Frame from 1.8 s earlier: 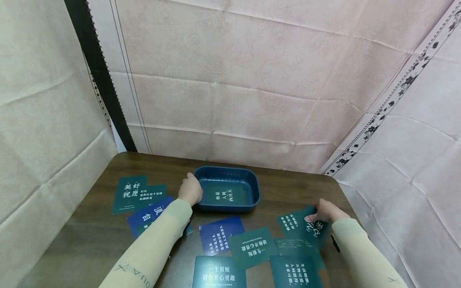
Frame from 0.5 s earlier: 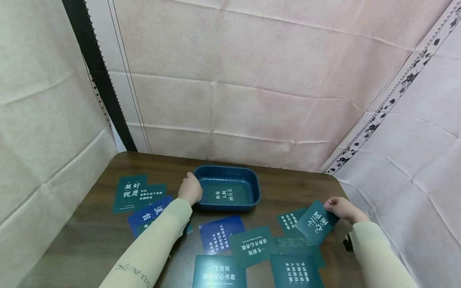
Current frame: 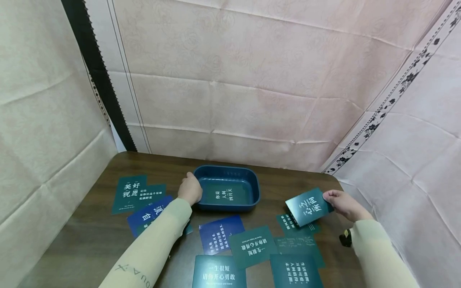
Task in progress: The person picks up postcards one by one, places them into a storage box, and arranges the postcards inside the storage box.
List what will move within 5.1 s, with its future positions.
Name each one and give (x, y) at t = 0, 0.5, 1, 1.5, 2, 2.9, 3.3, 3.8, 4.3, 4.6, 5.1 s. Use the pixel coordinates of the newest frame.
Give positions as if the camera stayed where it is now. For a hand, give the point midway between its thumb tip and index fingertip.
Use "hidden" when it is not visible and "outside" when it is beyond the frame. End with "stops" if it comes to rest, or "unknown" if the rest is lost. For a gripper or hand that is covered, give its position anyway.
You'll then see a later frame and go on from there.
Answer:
green postcard with four large characters: (309, 207) (288, 184) (261, 182) (244, 184) (234, 188) (224, 192) stops
right hand: (322, 196) (304, 177) (278, 171) (259, 172) (246, 180) (237, 188) (236, 191) (237, 187) (236, 185) (237, 179) (264, 173)

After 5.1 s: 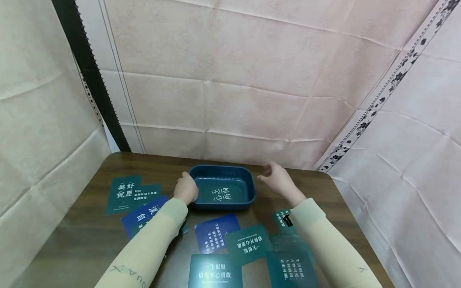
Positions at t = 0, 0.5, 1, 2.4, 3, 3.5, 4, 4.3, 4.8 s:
green postcard with three text lines: (285, 222) (285, 222) (285, 222) (290, 212) (289, 212) (288, 212) (287, 215) (288, 212) (286, 210)
right hand: (258, 171) (282, 186) (293, 198) (291, 212) (292, 212) (292, 213) (294, 212) (296, 208) (301, 205)

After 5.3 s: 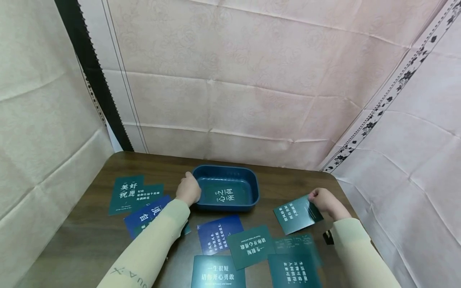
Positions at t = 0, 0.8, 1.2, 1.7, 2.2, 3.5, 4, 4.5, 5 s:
green postcard with three text lines: (298, 214) (292, 182) (278, 181) (281, 171) (261, 171) (227, 191) (221, 193) stops
right hand: (309, 199) (311, 175) (296, 172) (301, 166) (281, 164) (241, 180) (237, 186) stops

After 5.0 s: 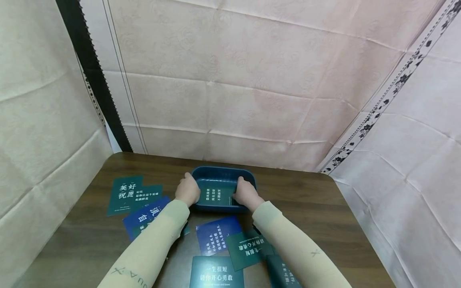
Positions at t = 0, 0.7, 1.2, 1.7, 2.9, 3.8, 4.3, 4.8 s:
green postcard with two text lines: (249, 248) (249, 248) (249, 248) (249, 248) (249, 248) (249, 245) (250, 245) (253, 227)
right hand: (234, 185) (250, 184) (255, 212) (250, 235) (249, 240) (251, 237) (255, 231) (262, 216)

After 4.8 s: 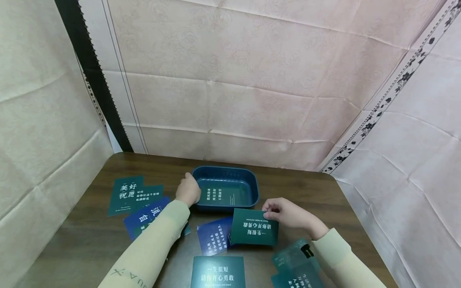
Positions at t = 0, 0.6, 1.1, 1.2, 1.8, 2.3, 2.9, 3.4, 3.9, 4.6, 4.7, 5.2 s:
green postcard with two text lines: (254, 227) (252, 205) (245, 181) (242, 178) (229, 186) (226, 191) (223, 194) (221, 196) (221, 196) (225, 196) stops
right hand: (263, 216) (263, 197) (258, 178) (255, 175) (237, 178) (233, 185) (231, 189) (231, 191) (230, 192) (246, 193) (250, 199) (270, 241)

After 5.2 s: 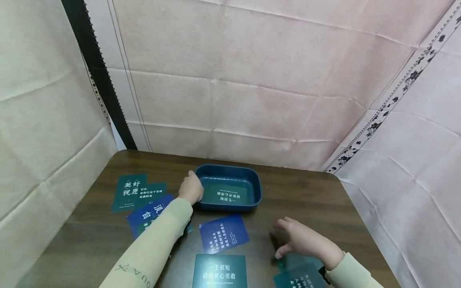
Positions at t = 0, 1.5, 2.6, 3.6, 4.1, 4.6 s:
teal postcard with four text lines: (299, 279) (292, 271) (290, 260) (289, 253) (289, 245) (289, 226)
right hand: (272, 240) (281, 256) (286, 253) (286, 243) (290, 230) (294, 214)

